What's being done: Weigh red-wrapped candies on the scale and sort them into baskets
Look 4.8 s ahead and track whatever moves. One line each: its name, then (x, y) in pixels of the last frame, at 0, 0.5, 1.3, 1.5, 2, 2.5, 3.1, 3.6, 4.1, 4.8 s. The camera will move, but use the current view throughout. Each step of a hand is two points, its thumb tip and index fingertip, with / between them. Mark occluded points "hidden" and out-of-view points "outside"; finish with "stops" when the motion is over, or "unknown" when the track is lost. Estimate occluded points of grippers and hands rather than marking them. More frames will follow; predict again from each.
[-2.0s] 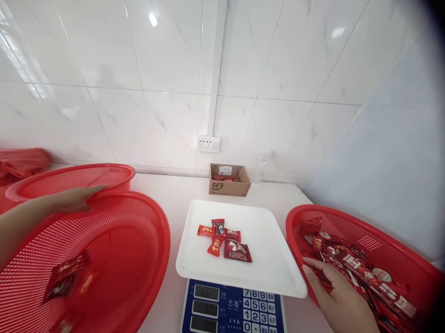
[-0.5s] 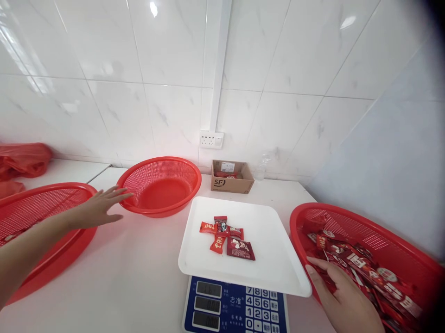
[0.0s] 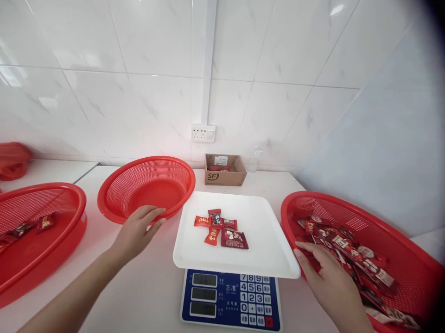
small orange-red candy: (202, 221) (190, 213) (172, 200) hidden hidden hidden hidden hidden hidden hidden
small orange-red candy: (212, 236) (212, 236) (212, 236) (212, 236) (204, 227) (149, 196) stops
small dark red and black candy: (215, 216) (215, 216) (215, 216) (215, 216) (215, 216) (218, 215) (179, 211) (150, 207) stops
small red and white candy: (229, 224) (229, 224) (229, 224) (229, 224) (229, 224) (229, 224) (229, 224) (231, 224) (221, 233) (185, 206)
flat maroon candy packet: (234, 239) (234, 239) (234, 239) (234, 239) (233, 244) (235, 244) (241, 243) (246, 251) (243, 234) (180, 197)
left hand: (164, 220)/(166, 213) (214, 245)/(219, 226) (176, 199)/(177, 193) (198, 217)/(197, 214) (199, 229)/(207, 228) (210, 225)/(216, 214) (177, 192)/(181, 189) (228, 227)/(228, 226) (238, 245)/(236, 230) (172, 195)/(172, 203)
right hand: (298, 250)/(296, 247) (299, 251)/(296, 248) (299, 251)/(295, 245) (268, 245)/(264, 239) (239, 245)/(230, 240) (238, 248)/(230, 238) (241, 248)/(232, 234) (247, 253)/(237, 239) (239, 239)/(238, 223) (257, 250)/(251, 241)

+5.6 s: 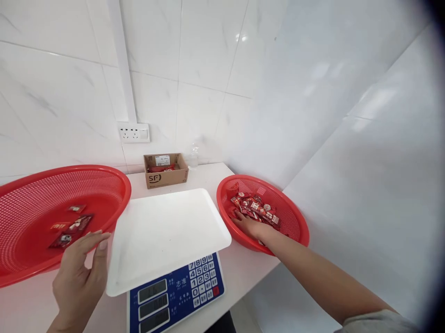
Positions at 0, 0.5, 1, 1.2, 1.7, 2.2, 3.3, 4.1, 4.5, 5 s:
red candy with round logo: hidden (238, 208) (198, 206) (142, 228) stops
red packet with yellow characters: hidden hidden hidden hidden hidden hidden (162, 245) (165, 249) (174, 236) (172, 244)
red packet with white circle and edges: hidden hidden hidden hidden hidden hidden (176, 270) (185, 278) (181, 280) (179, 291)
right hand: (233, 217)/(233, 210) (236, 210)/(235, 208) (209, 202)/(200, 199) (211, 200)/(204, 193) (228, 215)/(228, 209) (234, 204)/(235, 202) (178, 248)/(159, 252) (179, 250)/(181, 255) (178, 247)/(173, 251) (174, 253)/(164, 253)

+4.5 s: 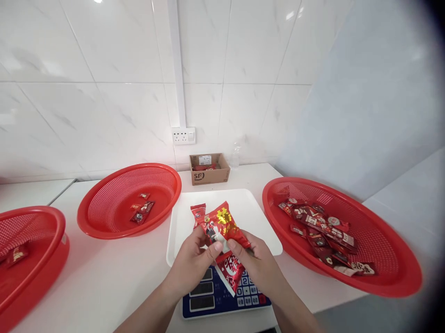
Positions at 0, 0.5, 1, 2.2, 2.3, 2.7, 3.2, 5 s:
red packet with yellow characters: (222, 228) (221, 236) (218, 240) (218, 243) (226, 229) (229, 220) stops
red packet with white circle and edges: (230, 271) (229, 280) (225, 285) (231, 283) (237, 269) (254, 249) (219, 255) (197, 252)
left hand: (220, 238)/(222, 230) (222, 242)/(231, 238) (216, 236)/(226, 239) (216, 239)/(221, 248) (212, 236)/(211, 247) (206, 235)/(207, 219) (225, 259)/(226, 256) (186, 250)/(187, 236)
right hand: (227, 239)/(221, 243) (223, 244)/(213, 243) (220, 248)/(215, 257) (222, 242)/(222, 259) (228, 231)/(230, 248) (244, 219)/(245, 230) (230, 254)/(221, 242) (302, 213)/(301, 207)

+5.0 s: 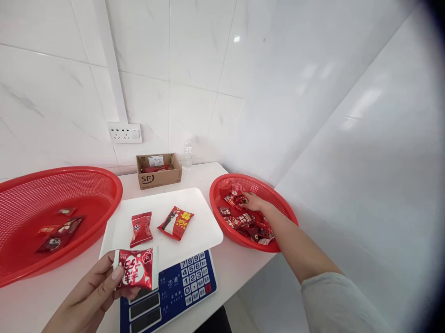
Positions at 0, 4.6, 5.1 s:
red packet with white circle and edges: (136, 269) hidden (146, 275)
right hand: (240, 204)/(240, 199) (253, 205)/(249, 205) (249, 217)/(247, 212)

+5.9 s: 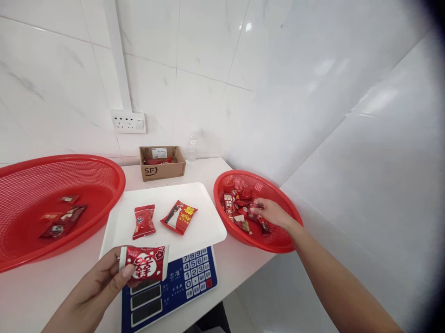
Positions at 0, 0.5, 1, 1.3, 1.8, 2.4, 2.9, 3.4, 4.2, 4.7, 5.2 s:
red packet with white circle and edges: (145, 264) (157, 245) (149, 237) (149, 237) (149, 237) (149, 237) (149, 237) (149, 237) (168, 232) (176, 230) (179, 228)
maroon candy with white label: (254, 209) (226, 219) (193, 254) (171, 247) (160, 207) (162, 207) stops
slim bright red candy: hidden hidden (211, 267) (195, 265) (209, 265) (199, 247) (210, 246) (157, 273) (96, 285) (100, 280) (110, 290)
left hand: (136, 269)/(140, 253) (145, 245)/(146, 224) (183, 267)/(184, 246) (171, 243)/(173, 255) (161, 208)/(162, 197) (181, 235)/(179, 203) (197, 248)/(197, 224) (167, 270)/(177, 289) (98, 278)/(117, 298) (99, 277)/(121, 291) (117, 286)/(122, 310)
right hand: (252, 208)/(254, 211) (225, 218)/(227, 216) (197, 239)/(199, 240) (183, 238)/(184, 239) (197, 236)/(195, 226) (186, 230)/(177, 225) (206, 222)/(202, 217) (166, 276)/(154, 263) (155, 252)/(154, 252) (174, 234)/(174, 212) (172, 240)/(170, 241)

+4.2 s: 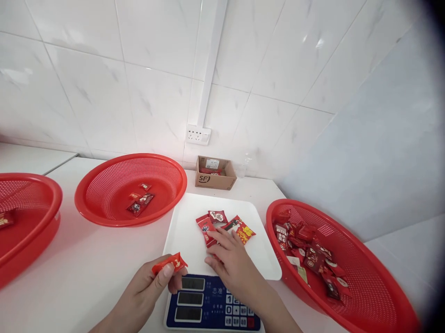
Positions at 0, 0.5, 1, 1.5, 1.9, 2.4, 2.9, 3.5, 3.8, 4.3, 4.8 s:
red candy with round logo: (207, 228) (207, 228) (207, 228) (207, 228) (207, 228) (207, 228) (207, 228) (205, 233) (205, 235) (204, 239) (213, 242)
red packet with yellow characters: (240, 230) (240, 230) (240, 230) (240, 230) (240, 230) (240, 230) (240, 230) (238, 219) (230, 212) (227, 207) (226, 204)
red packet with white circle and edges: (220, 242) (226, 243) (228, 241) (228, 241) (228, 241) (228, 241) (228, 241) (228, 236) (225, 233) (230, 232) (239, 232)
maroon candy with white label: (218, 217) (218, 217) (218, 217) (218, 217) (218, 217) (218, 217) (218, 217) (212, 210) hidden hidden hidden
slim bright red candy: (170, 265) (171, 262) (179, 275) (220, 312) (231, 313) (257, 327) (307, 272) (304, 261) stops
left hand: (175, 260)/(179, 285) (173, 259)/(181, 280) (187, 275)/(183, 298) (224, 313)/outside (236, 313)/outside (254, 318)/outside (230, 268)/(230, 256) (238, 253)/(238, 225) (229, 224)/(229, 211) (230, 236)/(236, 221) (230, 244)/(239, 223)
right hand: (208, 256)/(205, 256) (225, 246)/(225, 224) (233, 253)/(226, 253) outside/(231, 329) outside/(241, 332) outside (300, 267)/(295, 282) (302, 260)/(294, 272) (302, 260)/(296, 272) (300, 259)/(293, 270) (300, 259)/(292, 268)

